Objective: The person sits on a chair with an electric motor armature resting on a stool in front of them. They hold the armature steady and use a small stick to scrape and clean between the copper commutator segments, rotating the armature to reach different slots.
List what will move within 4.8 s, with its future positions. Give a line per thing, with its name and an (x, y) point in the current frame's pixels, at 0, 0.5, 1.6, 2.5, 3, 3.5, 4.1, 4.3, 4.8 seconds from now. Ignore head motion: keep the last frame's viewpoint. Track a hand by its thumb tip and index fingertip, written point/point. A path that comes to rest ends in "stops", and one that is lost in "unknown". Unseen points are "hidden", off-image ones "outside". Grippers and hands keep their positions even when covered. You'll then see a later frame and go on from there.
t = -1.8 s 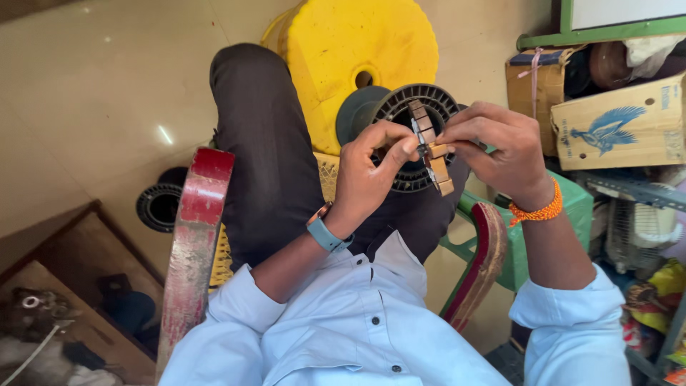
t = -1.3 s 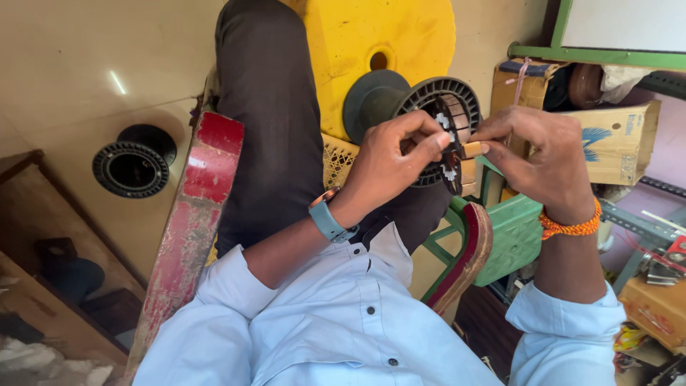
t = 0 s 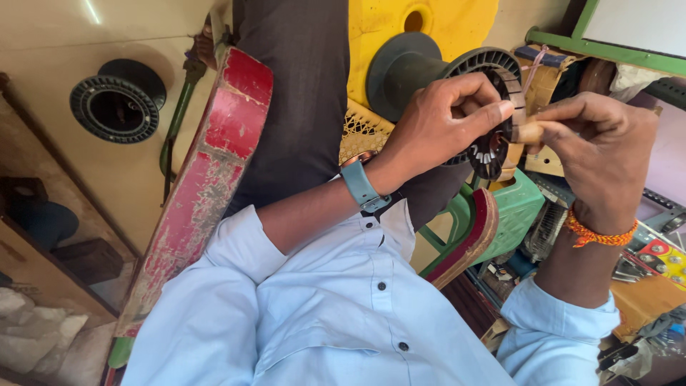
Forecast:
round slotted motor armature with shaft: (502, 125) (506, 129) (508, 128) (499, 127) (503, 146) (500, 141) stops
left hand: (508, 109)/(493, 114) (505, 123)/(528, 101) (524, 122)/(493, 122) (516, 116)/(488, 124) (495, 151)/(527, 126) (515, 132)/(523, 114) (515, 130)/(521, 112) (516, 128)/(521, 110) (525, 114)/(524, 100)
right hand: (541, 123)/(541, 116) (539, 115)/(552, 117) (541, 125)/(539, 111) (510, 143)/(530, 139) (513, 139)/(515, 136) (519, 152)/(526, 143) (522, 132)/(519, 134) (525, 124)/(523, 127) (521, 137)/(531, 139)

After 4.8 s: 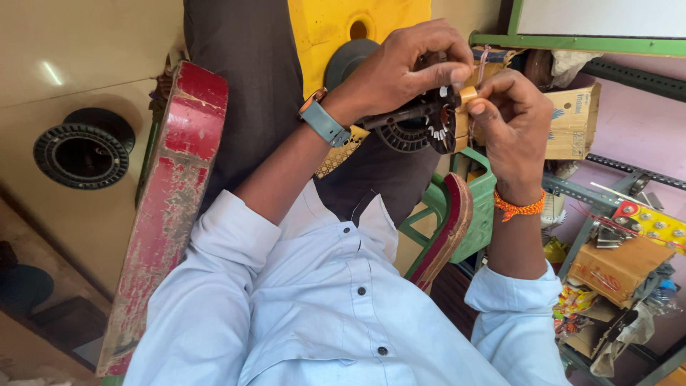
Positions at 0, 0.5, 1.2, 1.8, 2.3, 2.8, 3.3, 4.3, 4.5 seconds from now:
round slotted motor armature with shaft: (448, 110) (450, 115) (449, 115) (455, 116) (472, 98) (444, 96) (422, 83) (443, 78) (431, 74)
left hand: (466, 76)/(463, 66) (474, 91)/(469, 78) (474, 91)/(470, 75) (467, 100)/(466, 83) (457, 95)/(456, 89) (439, 83)/(420, 47) (413, 73)/(406, 82) (452, 38)/(441, 62) (435, 34)/(430, 50)
right hand: (468, 100)/(479, 103) (474, 96)/(473, 101) (471, 97)/(476, 101) (466, 104)/(474, 105) (478, 126)/(472, 125) (483, 130)/(477, 126) (489, 124)/(482, 97) (463, 78)/(466, 56) (449, 76)/(456, 46)

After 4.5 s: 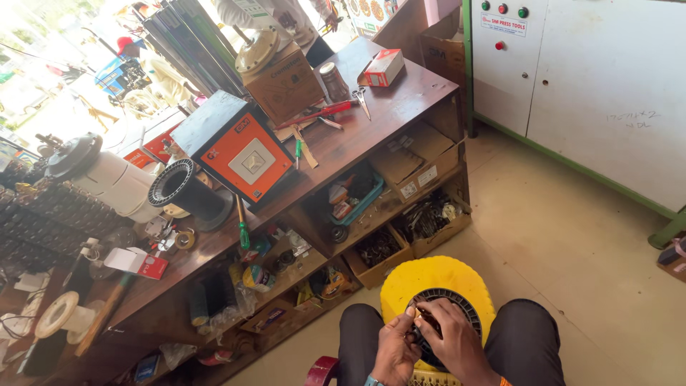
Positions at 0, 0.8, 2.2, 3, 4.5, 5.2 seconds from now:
round slotted motor armature with shaft: (421, 324) (419, 318) (419, 315) (418, 313) (457, 340) (442, 329)
left hand: (411, 304)/(416, 312) (413, 292)/(419, 305) (417, 286)/(421, 300) (414, 289)/(414, 304) (404, 329)/(406, 332) (410, 363)/(413, 344)
right hand: (418, 320)/(420, 302) (417, 310)/(418, 296) (414, 306)/(413, 297) (419, 304)/(418, 298) (498, 381)/(503, 362) (438, 363)/(434, 363)

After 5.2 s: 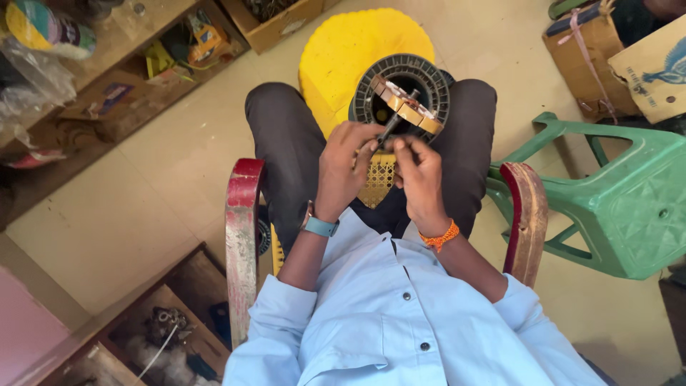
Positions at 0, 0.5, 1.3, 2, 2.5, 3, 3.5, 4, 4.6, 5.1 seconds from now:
small thin stick: hidden hidden hidden (431, 152) hidden hidden hidden hidden (452, 130) hidden
left hand: (369, 148)/(378, 129) (405, 146)/(400, 138) (396, 114)/(389, 117) (396, 123)/(409, 98) (400, 129)/(410, 94) (366, 142)/(394, 130) (388, 121)/(386, 122) (398, 120)/(394, 112) (395, 121)/(406, 95) (398, 122)/(409, 95)
right hand: (397, 145)/(389, 144) (405, 182)/(411, 184) (435, 83)/(439, 81) (421, 152)/(418, 145) (427, 152)/(421, 142) (383, 152)/(378, 139) (429, 84)/(426, 83) (437, 88)/(437, 85) (437, 132)/(435, 124) (408, 155)/(404, 156)

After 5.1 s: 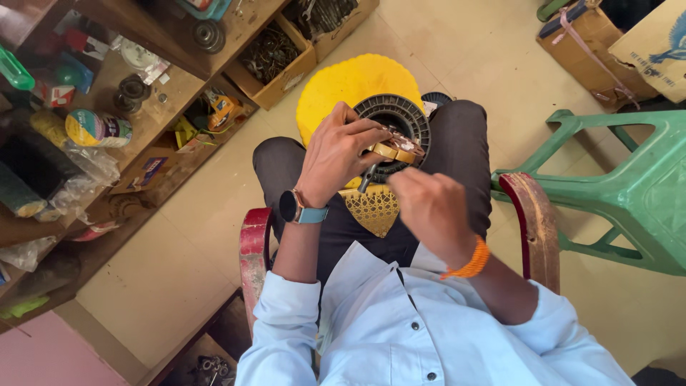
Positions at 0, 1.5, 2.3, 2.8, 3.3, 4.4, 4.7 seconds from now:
left hand: (384, 158)/(389, 133) (395, 170)/(390, 151) (389, 161)/(392, 133) (371, 164)/(385, 143) (375, 165)/(373, 161) (386, 160)/(389, 135) (384, 160)/(390, 137)
right hand: (400, 186)/(395, 188) (423, 124)/(423, 122) (410, 168)/(407, 162) (389, 180)/(381, 167) (393, 165)/(396, 164) (439, 158)/(435, 152) (402, 181)/(403, 174)

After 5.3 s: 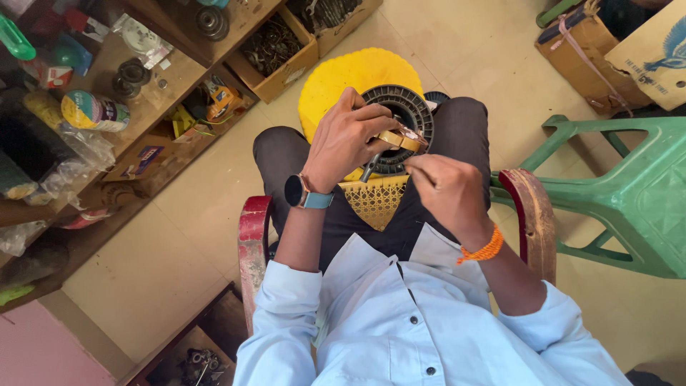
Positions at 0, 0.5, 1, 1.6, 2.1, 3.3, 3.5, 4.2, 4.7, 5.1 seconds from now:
small thin stick: hidden hidden hidden hidden hidden (459, 148) (458, 148) hidden hidden (442, 166)
left hand: (388, 144)/(396, 123) (388, 146)/(397, 124) (375, 176)/(381, 164) (387, 141)/(382, 144) (397, 157)/(393, 136) (389, 146)/(400, 123) stops
right hand: (412, 165)/(411, 160) (399, 181)/(392, 175) (386, 188)/(382, 181) (413, 100)/(415, 98) (440, 116)/(441, 116) (444, 151)/(443, 151) (443, 150)/(440, 150) (399, 172)/(402, 166) (406, 171)/(407, 163) (420, 157)/(421, 150)

